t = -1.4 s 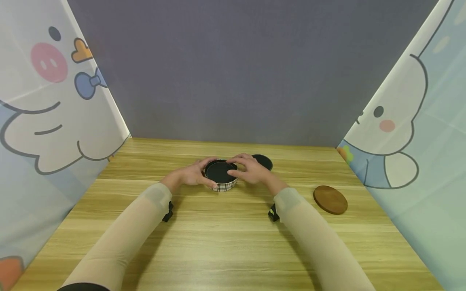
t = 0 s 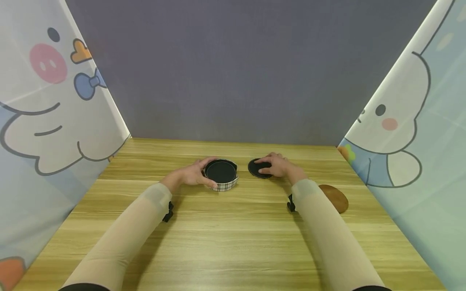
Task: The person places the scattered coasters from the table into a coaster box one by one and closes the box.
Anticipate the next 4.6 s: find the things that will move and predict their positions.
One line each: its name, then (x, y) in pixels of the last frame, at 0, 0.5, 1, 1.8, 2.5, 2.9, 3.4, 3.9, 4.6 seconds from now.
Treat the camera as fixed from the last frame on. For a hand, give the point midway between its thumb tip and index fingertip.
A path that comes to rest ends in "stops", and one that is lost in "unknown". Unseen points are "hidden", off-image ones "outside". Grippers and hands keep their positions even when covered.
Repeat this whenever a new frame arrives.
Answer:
black round coaster: (261, 168) (262, 179) (261, 183) (261, 185) (249, 172) (233, 171) (221, 170) stops
right hand: (257, 167) (261, 179) (259, 184) (259, 191) (245, 177) (228, 176) (216, 175) stops

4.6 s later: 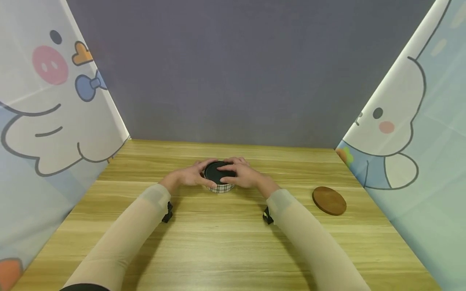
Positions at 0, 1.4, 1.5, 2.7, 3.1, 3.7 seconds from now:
brown round coaster: (329, 200) (329, 201) (329, 201) (279, 181) (242, 173) (218, 170)
right hand: (218, 176) (323, 197) (323, 198) (274, 182) (237, 176) (214, 173)

